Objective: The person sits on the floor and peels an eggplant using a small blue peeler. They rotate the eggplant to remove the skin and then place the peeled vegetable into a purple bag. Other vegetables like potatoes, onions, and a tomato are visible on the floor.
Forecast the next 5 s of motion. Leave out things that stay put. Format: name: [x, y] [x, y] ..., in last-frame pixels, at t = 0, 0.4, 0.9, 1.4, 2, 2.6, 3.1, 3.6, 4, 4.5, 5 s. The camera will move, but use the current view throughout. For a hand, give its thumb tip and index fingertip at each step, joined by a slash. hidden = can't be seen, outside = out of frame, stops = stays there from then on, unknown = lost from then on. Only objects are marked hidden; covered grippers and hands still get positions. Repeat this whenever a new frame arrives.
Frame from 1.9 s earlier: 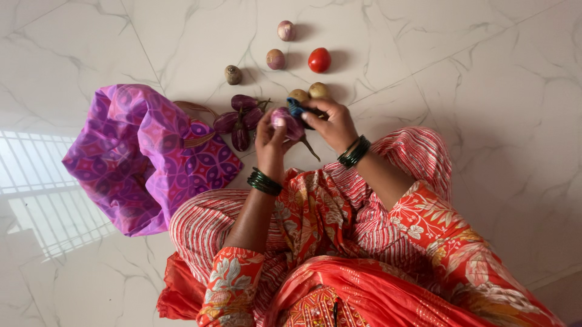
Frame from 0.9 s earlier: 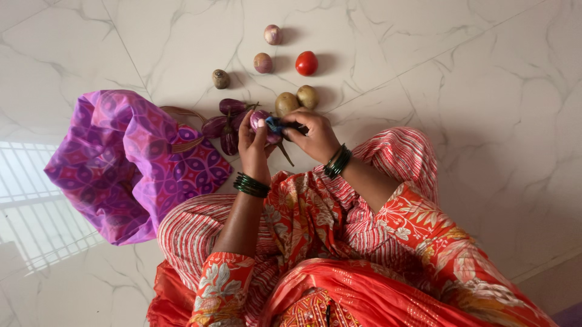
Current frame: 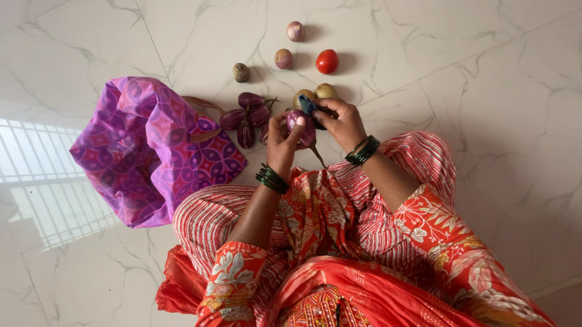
large purple striped eggplant: [301, 128] [272, 120] [286, 118] [295, 121] [280, 116] [282, 121] [292, 124] [284, 126] [290, 127] [282, 124] [284, 121]
small blue cloth: [309, 107] [290, 129] [304, 111] [309, 107] [298, 119] [298, 112] [302, 110] [306, 124] [307, 117] [299, 129] [305, 118]
left hand: [300, 122]/[291, 115] [271, 115]/[259, 110] [281, 118]/[273, 106] [287, 114]/[291, 109] [278, 115]/[271, 102] [281, 118]/[273, 108] [289, 118]/[283, 108] [292, 119]/[280, 110] [288, 120]/[281, 108] [274, 113]/[280, 113] [273, 117]/[270, 106]
right hand: [315, 115]/[312, 104] [301, 134]/[295, 124] [310, 118]/[308, 107] [314, 113]/[312, 101] [299, 127]/[296, 105] [301, 126]/[300, 108] [311, 125]/[304, 111] [304, 132]/[295, 110] [306, 126]/[305, 106] [302, 135]/[297, 120] [304, 128]/[301, 110]

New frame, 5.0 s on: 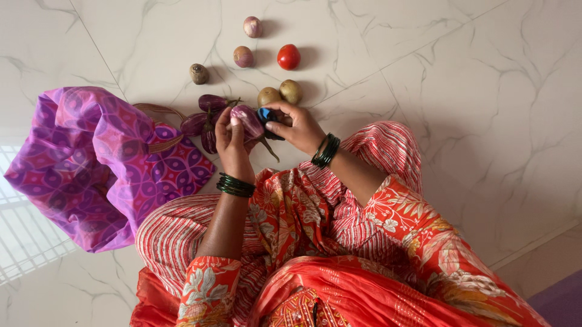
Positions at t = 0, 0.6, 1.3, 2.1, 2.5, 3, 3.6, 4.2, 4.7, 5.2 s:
large purple striped eggplant: [247, 123] [257, 123] [240, 119] [240, 119] [262, 123] [240, 123] [253, 119] [259, 123] [234, 118] [267, 128]
small blue cloth: [268, 117] [274, 108] [260, 126] [260, 130] [276, 103] [262, 130] [272, 107] [276, 106] [260, 126] [276, 103]
left hand: [235, 119]/[231, 108] [251, 117]/[249, 109] [236, 116]/[227, 103] [235, 116]/[229, 103] [255, 119]/[249, 106] [234, 118]/[226, 106] [241, 116]/[237, 104] [248, 113]/[254, 109] [225, 112]/[221, 104] [259, 117]/[265, 110]
right hand: [268, 127]/[264, 109] [275, 117]/[268, 98] [262, 132]/[252, 118] [264, 134]/[253, 121] [276, 111]/[270, 95] [263, 136]/[255, 122] [272, 116]/[267, 100] [276, 115]/[271, 98] [262, 133]/[255, 117] [276, 111]/[271, 95]

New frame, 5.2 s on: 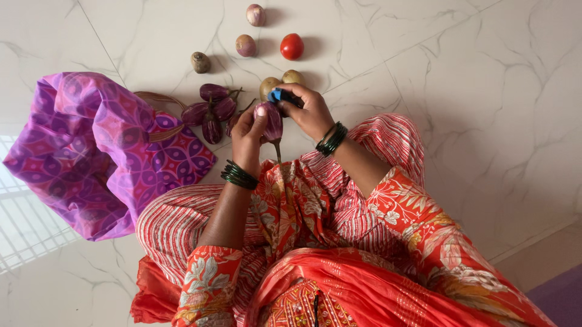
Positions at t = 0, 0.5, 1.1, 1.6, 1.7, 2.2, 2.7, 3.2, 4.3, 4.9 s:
large purple striped eggplant: [269, 122] [241, 116] [251, 113] [262, 120] [268, 120] [239, 114] [263, 115] [235, 110] [257, 112] [187, 104]
small blue cloth: [279, 96] [264, 128] [274, 108] [278, 102] [280, 95] [263, 129] [276, 91] [259, 121] [283, 97] [281, 103]
left hand: [261, 110]/[267, 104] [235, 110]/[230, 101] [237, 108]/[235, 97] [252, 107]/[259, 104] [257, 109]/[264, 103] [229, 107]/[225, 97] [255, 107]/[251, 95] [235, 104]/[226, 98] [260, 107]/[257, 95] [209, 108]/[177, 83]
right hand: [279, 104]/[275, 88] [265, 135]/[259, 119] [273, 117]/[269, 101] [278, 109]/[277, 93] [280, 104]/[279, 88] [265, 134]/[260, 119] [277, 102]/[273, 84] [264, 124]/[257, 111] [280, 101]/[275, 88] [281, 106]/[275, 95]

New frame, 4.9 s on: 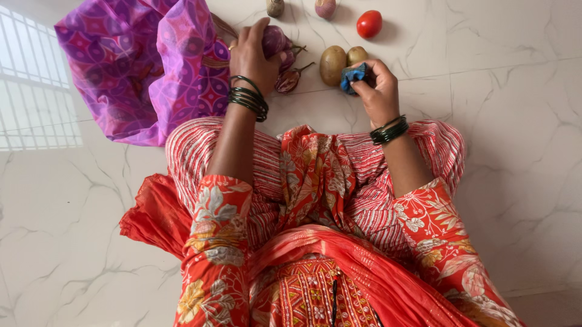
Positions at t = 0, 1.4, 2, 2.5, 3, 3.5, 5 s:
small blue cloth: [356, 78] [354, 76] [351, 77] [353, 78] [347, 84] stops
purple patterned bag: [147, 66] [143, 73] [183, 53] [163, 65] [150, 64] [141, 83] [148, 86]
left hand: [282, 56]/[264, 17] [249, 2]/outside [256, 56]/[241, 38] [188, 44]/[191, 37] [204, 86]/[190, 54] [217, 86]/[206, 59] [187, 72]/[179, 64]
right hand: [354, 82]/[354, 68] [350, 79]/[352, 67] [349, 78]/[351, 68] [352, 80]/[352, 68] [345, 87]/[344, 75] [338, 89]/[338, 76] [343, 85]/[342, 73]

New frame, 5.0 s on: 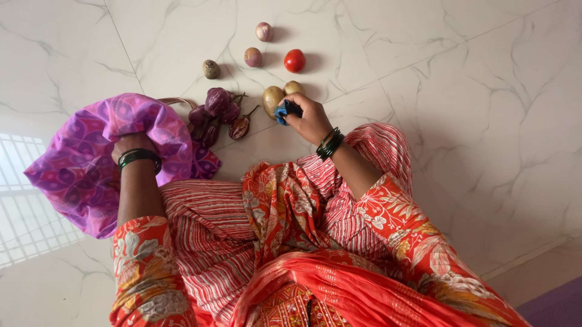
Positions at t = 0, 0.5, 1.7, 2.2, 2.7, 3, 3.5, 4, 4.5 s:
purple patterned bag: [115, 163] [114, 151] [98, 157] [87, 165] [98, 164] [114, 164] [102, 157] stops
left hand: [146, 141]/[138, 136] [85, 99]/[82, 94] [176, 180]/[170, 176] [145, 165]/[136, 158] [121, 133]/[107, 125] [177, 161]/[173, 148] [155, 113]/[154, 99] [264, 119]/[264, 113] [268, 119]/[271, 110]

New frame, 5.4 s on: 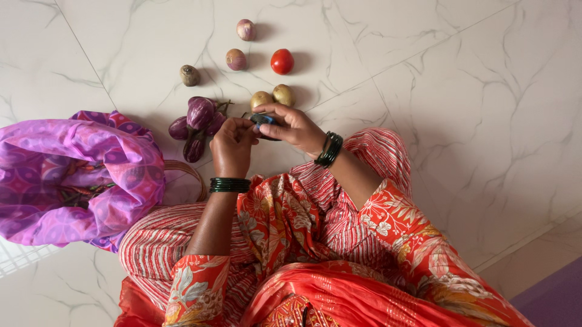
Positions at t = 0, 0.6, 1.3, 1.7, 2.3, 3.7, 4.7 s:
small blue cloth: [265, 124] [264, 128] [269, 126] [269, 123] [265, 126] [267, 131] [264, 140]
left hand: [256, 127]/[252, 125] [251, 126]/[249, 122] [255, 126]/[251, 123] [235, 119]/[230, 119] [240, 122]/[240, 118] [255, 133]/[248, 130] [248, 130]/[245, 130]
right hand: [265, 127]/[254, 111] [263, 136]/[257, 116] [261, 138]/[259, 117] [262, 132]/[258, 115] [259, 135]/[254, 119] [256, 134]/[256, 126] [261, 127]/[248, 122]

